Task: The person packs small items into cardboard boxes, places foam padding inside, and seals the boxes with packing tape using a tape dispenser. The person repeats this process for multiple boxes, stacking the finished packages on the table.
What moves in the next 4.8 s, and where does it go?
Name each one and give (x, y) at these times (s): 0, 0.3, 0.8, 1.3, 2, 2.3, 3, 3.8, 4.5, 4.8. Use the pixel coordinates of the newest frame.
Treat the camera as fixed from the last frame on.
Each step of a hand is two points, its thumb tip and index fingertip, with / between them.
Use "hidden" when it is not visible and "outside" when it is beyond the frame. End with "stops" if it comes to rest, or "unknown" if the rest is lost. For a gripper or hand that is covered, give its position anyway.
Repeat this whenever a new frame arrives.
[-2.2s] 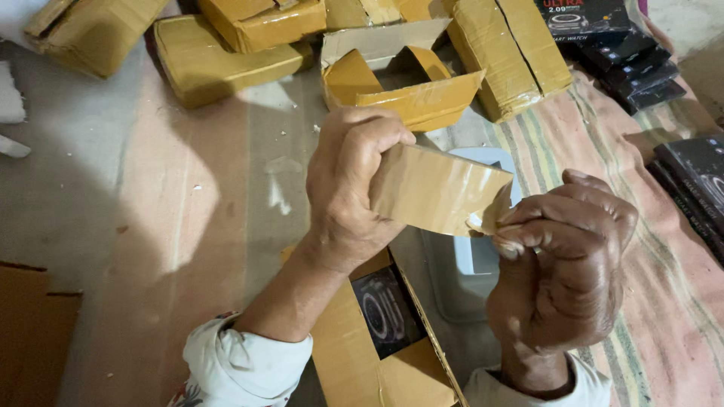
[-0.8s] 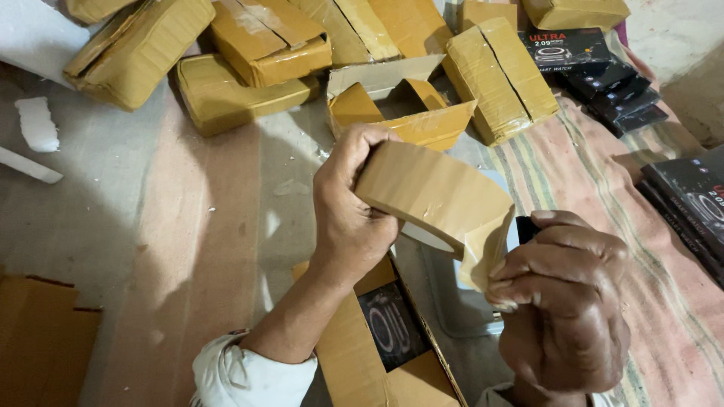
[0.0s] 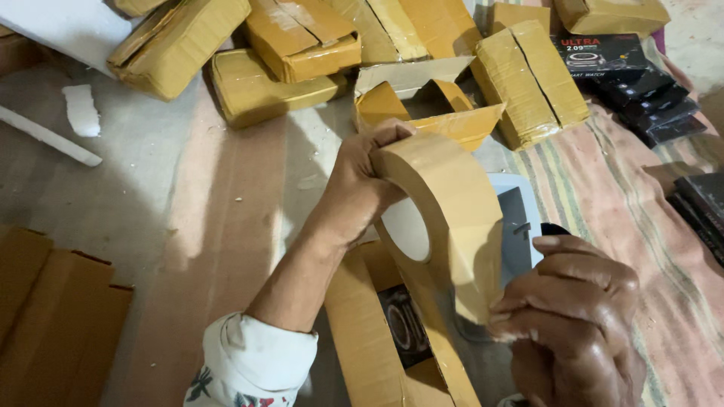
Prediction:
roll of brown packing tape: (436, 203) (413, 197) (413, 197) (461, 223) (502, 188) (460, 139) (463, 184) (615, 236) (563, 259) (559, 264)
left hand: (428, 184)/(425, 151) (411, 174)/(411, 138) (400, 184)/(406, 153) (429, 190)/(448, 152) (520, 206)/(451, 110) (495, 199)/(453, 120) (476, 216)/(468, 148) (529, 231)/(571, 216) (496, 226)/(531, 247) (499, 223)/(513, 236)
right hand: (492, 295)/(503, 315) (497, 315)/(496, 337) (568, 304)/(583, 310) (690, 259)/(687, 265) outside/(672, 10) outside/(632, 1) outside outside (646, 373)/(637, 363) (633, 368)/(621, 361)

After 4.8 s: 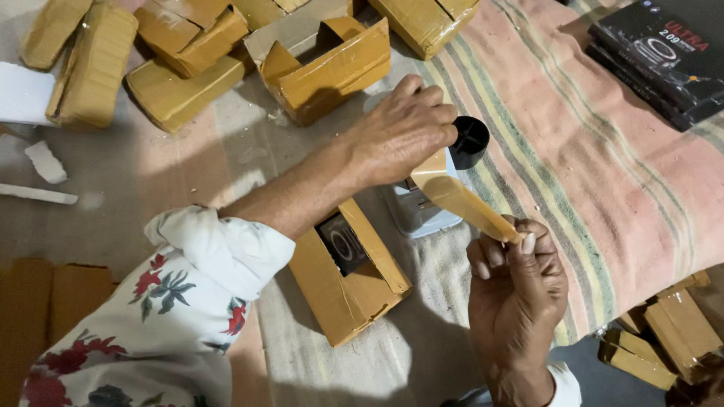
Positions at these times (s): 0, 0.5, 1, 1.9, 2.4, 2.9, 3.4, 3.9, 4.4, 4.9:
left hand: (410, 132)/(431, 139) (409, 134)/(425, 135) (400, 129)/(471, 93) (479, 239)/(480, 258) (477, 243)/(478, 257) (467, 251)/(472, 247) (465, 260)/(467, 246) (463, 268)/(448, 251) (473, 284)/(447, 240) (444, 240)/(414, 196)
right hand: (530, 237)/(519, 234) (531, 239)/(531, 232) (534, 250)/(532, 248) (516, 288)/(504, 276) (510, 289)/(492, 281) (525, 271)/(525, 269) (482, 231)/(471, 240) (465, 249)/(461, 240) (467, 257)/(467, 261) (476, 253)/(473, 250)

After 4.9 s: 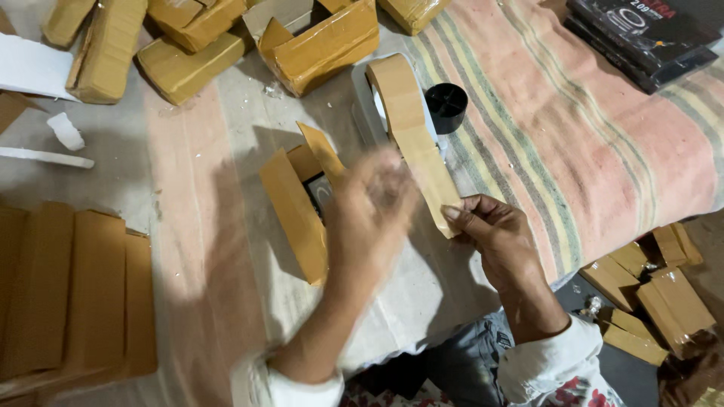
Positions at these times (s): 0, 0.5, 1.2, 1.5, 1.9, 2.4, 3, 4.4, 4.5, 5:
short strip of brown tape: hidden hidden hidden hidden hidden hidden hidden (416, 239) (440, 265) (489, 306)
left hand: (416, 181)/(396, 153) (394, 87)/(387, 102) (426, 159)/(384, 149) (433, 169)/(394, 170) (424, 176)/(384, 154) (433, 172)/(409, 134) (433, 174)/(414, 138) (429, 186)/(413, 141) (433, 186)/(412, 133) (285, 256)/(250, 241)
right hand: (454, 211)/(452, 210) (449, 209)/(449, 211) (449, 210)/(454, 195) (443, 208)/(450, 200) (442, 211)/(451, 204) (438, 209)/(448, 203) (435, 210)/(445, 202) (433, 249)/(446, 221) (455, 278)/(466, 241) (505, 320)/(514, 278)

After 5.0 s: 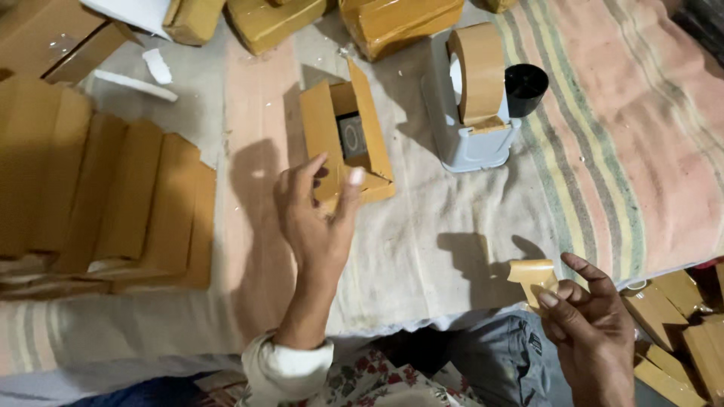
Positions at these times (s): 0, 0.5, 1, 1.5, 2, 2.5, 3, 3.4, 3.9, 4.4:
small brown cardboard box: (346, 138) (353, 141) (377, 203) (415, 227) (413, 221) (412, 220) (409, 218) (413, 218) stops
short strip of brown tape: (534, 279) (535, 308) (536, 319) (397, 237) (388, 220) (397, 208) (409, 209) (396, 220) (385, 220) (380, 216)
left hand: (358, 179)/(327, 160) (369, 162)/(329, 105) (388, 167)/(344, 137) (357, 206)/(329, 170) (346, 201)/(348, 185) (354, 207)/(355, 199) (380, 213)/(356, 194) (346, 195)/(345, 187) (377, 228)/(343, 187) (358, 210)/(348, 187)
right hand: (549, 293)/(566, 258) (548, 324)/(570, 283) (557, 324)/(581, 268) (401, 228)/(407, 187) (376, 210)/(399, 172) (389, 195)/(414, 170) (403, 195)/(418, 170) (389, 209)/(410, 170) (382, 207)/(410, 170) (379, 214)/(412, 171)

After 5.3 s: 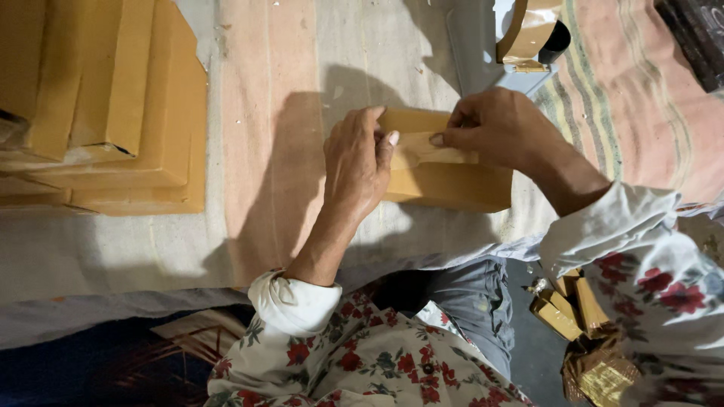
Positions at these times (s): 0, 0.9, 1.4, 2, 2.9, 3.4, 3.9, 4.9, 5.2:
small brown cardboard box: (441, 158) (435, 160) (434, 165) (437, 160) (427, 152) stops
short strip of brown tape: (430, 148) (403, 144) (417, 137) (435, 126) (417, 140) (421, 138) (414, 140) (400, 148) (398, 150)
left hand: (393, 137)/(382, 111) (398, 140)/(376, 106) (380, 145)/(364, 110) (388, 155)/(393, 137) (418, 174)/(388, 133) (408, 157)/(398, 149) (384, 146)/(378, 142) (392, 151)/(376, 150) (387, 166)/(355, 153)
right hand: (438, 142)/(457, 135) (418, 127)/(439, 129) (384, 105)/(401, 95) (444, 89)/(457, 99) (420, 117)/(433, 124) (421, 117)/(433, 127) (431, 131)/(448, 135) (415, 137)/(439, 137) (414, 135)/(442, 134)

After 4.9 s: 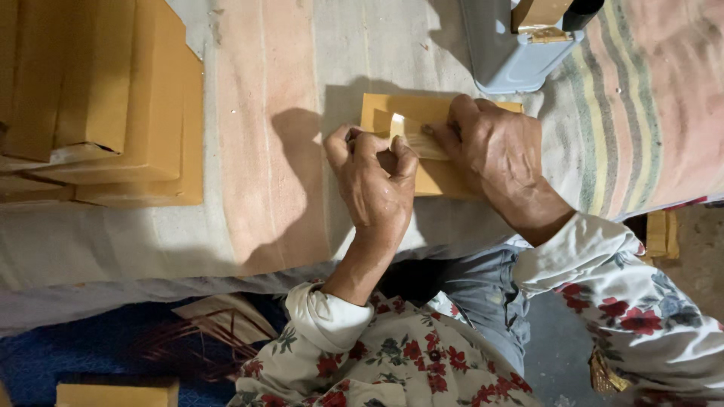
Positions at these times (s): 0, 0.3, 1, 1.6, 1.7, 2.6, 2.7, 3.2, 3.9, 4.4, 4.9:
small brown cardboard box: (439, 145) (444, 144) (447, 146) (450, 152) (457, 150) (442, 148) (438, 152) (433, 146) (466, 129) (443, 136) (434, 139)
short strip of brown tape: (414, 138) (412, 139) (445, 140) (420, 143) (426, 142) (427, 140) (427, 140) (427, 139) hidden hidden hidden
left hand: (404, 141)/(386, 142) (399, 158)/(363, 144) (480, 197)/(451, 116) (473, 170)/(493, 109) (496, 169)/(519, 108) (426, 100)/(396, 105) (410, 102)/(386, 104) (409, 104)/(375, 98) (427, 184)/(389, 109) (429, 99)/(416, 72) (415, 109)/(381, 93)
right hand: (432, 124)/(460, 124) (430, 122)/(462, 120) (561, 119)/(576, 115) (542, 174)/(541, 163) (561, 177)/(560, 165) (446, 114)/(480, 106) (440, 106)/(475, 96) (477, 98)/(496, 96) (579, 115)/(564, 116) (434, 107)/(466, 81) (450, 105)/(494, 87)

